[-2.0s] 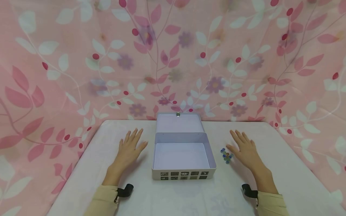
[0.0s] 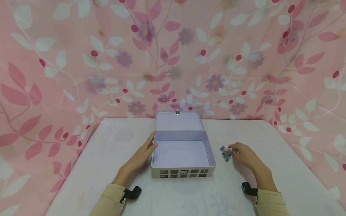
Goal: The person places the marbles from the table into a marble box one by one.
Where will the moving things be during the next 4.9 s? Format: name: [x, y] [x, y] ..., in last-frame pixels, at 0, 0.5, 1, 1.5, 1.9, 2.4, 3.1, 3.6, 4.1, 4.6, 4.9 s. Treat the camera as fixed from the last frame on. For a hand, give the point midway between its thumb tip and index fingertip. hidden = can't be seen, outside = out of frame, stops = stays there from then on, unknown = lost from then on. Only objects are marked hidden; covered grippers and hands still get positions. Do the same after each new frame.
teal glass marble: [231, 154] [230, 154] [232, 152] [229, 143] [221, 139] [210, 139] [193, 151] [193, 155] [192, 158] [191, 157] [188, 160]
right hand: [230, 152] [230, 155] [232, 153] [228, 144] [220, 139] [208, 141] [191, 154] [192, 158] [193, 161] [190, 158] [193, 152]

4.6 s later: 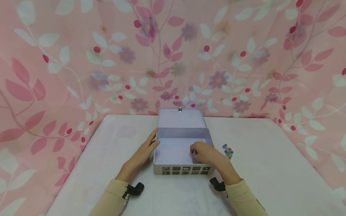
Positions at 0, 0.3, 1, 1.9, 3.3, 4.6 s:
amber glass marble: [229, 149] [229, 149] hidden [228, 148] [230, 141] [205, 138]
right hand: [192, 156] [195, 150] [212, 135] [227, 146] [228, 142] [202, 139]

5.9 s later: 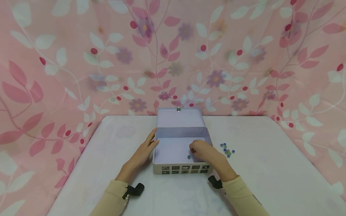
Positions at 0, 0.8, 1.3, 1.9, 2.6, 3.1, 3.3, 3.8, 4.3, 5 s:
blue glass marble: [224, 144] [224, 144] [224, 144] [224, 144] [224, 144] [224, 143] [224, 143] [224, 142] [222, 137] [211, 133]
right hand: [192, 154] [190, 150] [195, 143] [205, 133] [220, 135] [222, 142] [223, 142] [224, 143] [222, 138] [209, 134]

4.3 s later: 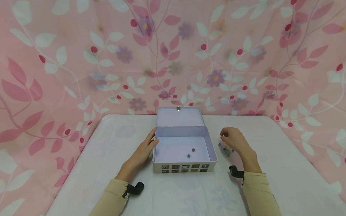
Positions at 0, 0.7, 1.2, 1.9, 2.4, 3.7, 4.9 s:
blue glass marble: [222, 136] [211, 132] [199, 138] [190, 149] [191, 150] [193, 151] [193, 151]
right hand: [221, 137] [209, 133] [198, 140] [188, 152] [189, 153] [203, 136] [219, 144]

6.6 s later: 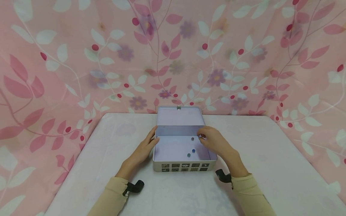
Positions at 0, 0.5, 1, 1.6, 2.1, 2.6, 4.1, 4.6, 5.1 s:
blue glass marble: [200, 136] [193, 143] [192, 148] [192, 148] hidden hidden [188, 145] stops
green glass marble: hidden [226, 147] [226, 147] [226, 147] [226, 147] hidden [227, 145] [226, 144] [224, 135]
right hand: [198, 139] [191, 146] [190, 152] [190, 151] [192, 145] [200, 136] [227, 147] [228, 146] [223, 137]

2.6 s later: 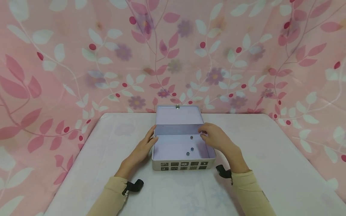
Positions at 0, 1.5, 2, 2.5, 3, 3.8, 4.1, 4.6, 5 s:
green glass marble: hidden [225, 143] [225, 143] [223, 134] [212, 127] [192, 139] [189, 142] stops
right hand: [199, 135] [226, 145] [226, 144] [222, 135] [210, 128] [190, 142] [187, 145] stops

